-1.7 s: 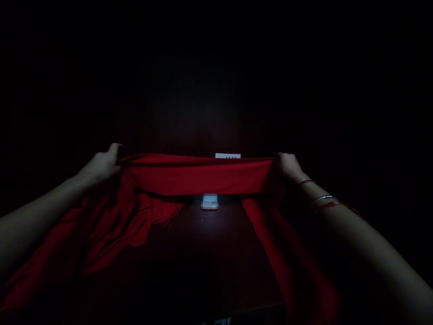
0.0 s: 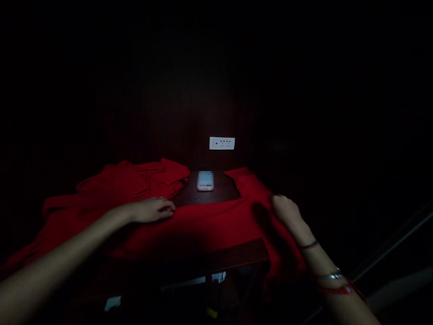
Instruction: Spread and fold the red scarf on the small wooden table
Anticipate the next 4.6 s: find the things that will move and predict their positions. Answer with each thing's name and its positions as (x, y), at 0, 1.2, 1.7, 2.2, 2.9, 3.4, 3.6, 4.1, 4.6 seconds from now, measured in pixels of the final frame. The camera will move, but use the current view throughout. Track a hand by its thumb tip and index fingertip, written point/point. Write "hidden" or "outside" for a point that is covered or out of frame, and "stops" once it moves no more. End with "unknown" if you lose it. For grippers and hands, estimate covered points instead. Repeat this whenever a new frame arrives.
right hand: (271, 205)/(267, 207) (228, 204)/(227, 192) (233, 219)/(228, 211) (241, 234)/(240, 236) (241, 235)/(239, 235) (246, 232)/(245, 233) (247, 240)/(245, 240) (232, 208)/(230, 204) (231, 203)/(227, 201)

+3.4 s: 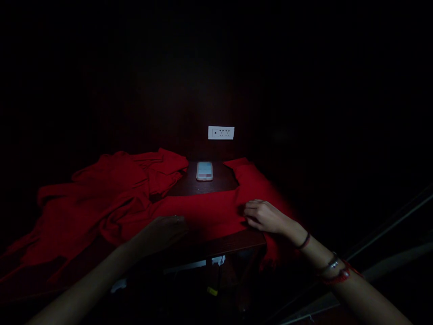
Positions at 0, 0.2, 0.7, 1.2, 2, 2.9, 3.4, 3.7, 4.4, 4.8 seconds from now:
left hand: (185, 231)/(189, 234) (185, 239)/(191, 240) (191, 203)/(190, 198) (190, 202)/(193, 195) (189, 196)/(191, 185) (179, 232)/(189, 225) (182, 220)/(180, 228) (184, 228)/(183, 235) (197, 218)/(199, 201) (201, 220)/(203, 205)
right hand: (246, 219)/(245, 220) (247, 227)/(244, 226) (232, 197)/(229, 193) (230, 192)/(226, 191) (229, 190)/(226, 185) (236, 223)/(229, 213) (242, 214)/(238, 216) (242, 223)/(240, 226) (229, 208)/(227, 193) (254, 196)/(255, 188)

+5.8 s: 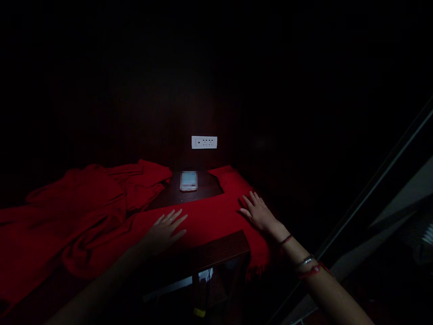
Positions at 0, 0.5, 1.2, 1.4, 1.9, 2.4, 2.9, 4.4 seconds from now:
red scarf: (193, 222) (183, 225) (164, 231) (160, 233) (145, 221) (162, 226) (163, 228) (161, 229)
left hand: (185, 232)/(187, 216) (170, 213)/(171, 204) (135, 226)/(144, 215) (102, 225)/(110, 207) (80, 205)/(79, 180) (133, 236)/(140, 236) (139, 250)/(139, 251) (137, 246)/(134, 251)
right hand: (241, 209)/(244, 197) (210, 214)/(211, 199) (184, 232)/(181, 220) (175, 213)/(174, 204) (188, 191)/(186, 193) (192, 233)/(187, 224) (195, 240)/(193, 240) (194, 241)/(195, 245)

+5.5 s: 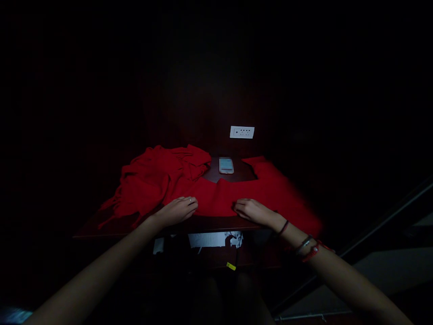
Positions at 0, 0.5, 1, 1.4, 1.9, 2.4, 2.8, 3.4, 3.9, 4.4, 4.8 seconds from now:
left hand: (194, 210)/(195, 210) (195, 210)/(196, 212) (194, 209)/(196, 211) (200, 193)/(202, 198) (205, 183)/(206, 183) (202, 177)/(199, 179) (209, 194)/(213, 186) (206, 209)/(209, 212) (206, 207)/(205, 210) (203, 212)/(207, 209) (196, 212)/(205, 205)
right hand: (237, 212)/(236, 213) (236, 211)/(236, 214) (238, 206)/(238, 211) (236, 205)/(236, 209) (231, 185)/(229, 185) (234, 183)/(233, 181) (233, 193)/(229, 181) (228, 208)/(223, 205) (221, 212)/(221, 211) (228, 216)/(222, 214) (230, 206)/(223, 206)

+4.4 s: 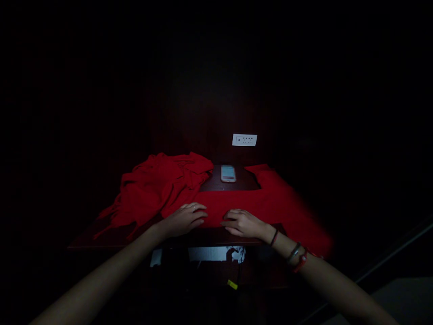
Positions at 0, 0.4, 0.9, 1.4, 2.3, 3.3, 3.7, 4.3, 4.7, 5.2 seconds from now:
red scarf: (213, 209) (214, 208) (212, 209) (211, 209) (207, 201) (226, 199) (223, 198) (225, 205) (226, 206) (223, 209)
left hand: (202, 224)/(207, 221) (195, 224)/(205, 215) (201, 207)/(201, 196) (198, 193)/(200, 187) (201, 176)/(197, 181) (245, 182)/(245, 180) (233, 209)/(237, 202) (256, 206)/(258, 208) (242, 223)/(245, 223) (236, 226)/(237, 227)
right hand: (228, 229)/(222, 226) (230, 218)/(223, 217) (219, 205)/(220, 195) (220, 198)/(221, 189) (216, 185)/(216, 186) (273, 184)/(270, 180) (276, 204)/(274, 192) (312, 208)/(304, 202) (283, 215)/(272, 201) (268, 227)/(264, 228)

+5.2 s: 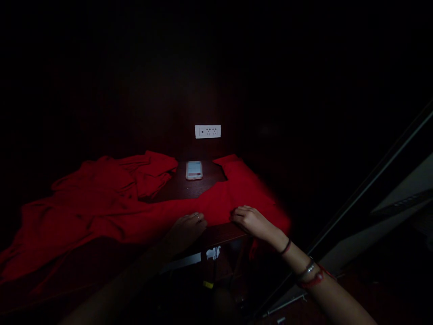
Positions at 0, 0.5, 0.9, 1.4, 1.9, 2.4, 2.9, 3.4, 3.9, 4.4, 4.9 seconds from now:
red scarf: (186, 213) (180, 214) (178, 207) (176, 216) (165, 210) (159, 188) (161, 203) (171, 209) (171, 208) (175, 207) (174, 209)
left hand: (202, 229)/(204, 229) (162, 201)/(160, 202) (151, 177)/(146, 183) (129, 199)/(128, 200) (144, 177)/(148, 178) (74, 154)/(82, 160) (128, 183)/(133, 173) (142, 219)/(161, 216) (124, 219)/(145, 215) (141, 224)/(151, 221) (142, 219)/(143, 221)
right hand: (234, 222)/(232, 223) (202, 204)/(204, 187) (204, 209)/(207, 194) (204, 209)/(208, 195) (155, 187)/(156, 184) (187, 168)/(190, 173) (178, 183)/(174, 177) (211, 226)/(204, 220) (220, 222)/(208, 217) (222, 211)/(216, 212) (227, 209)/(220, 213)

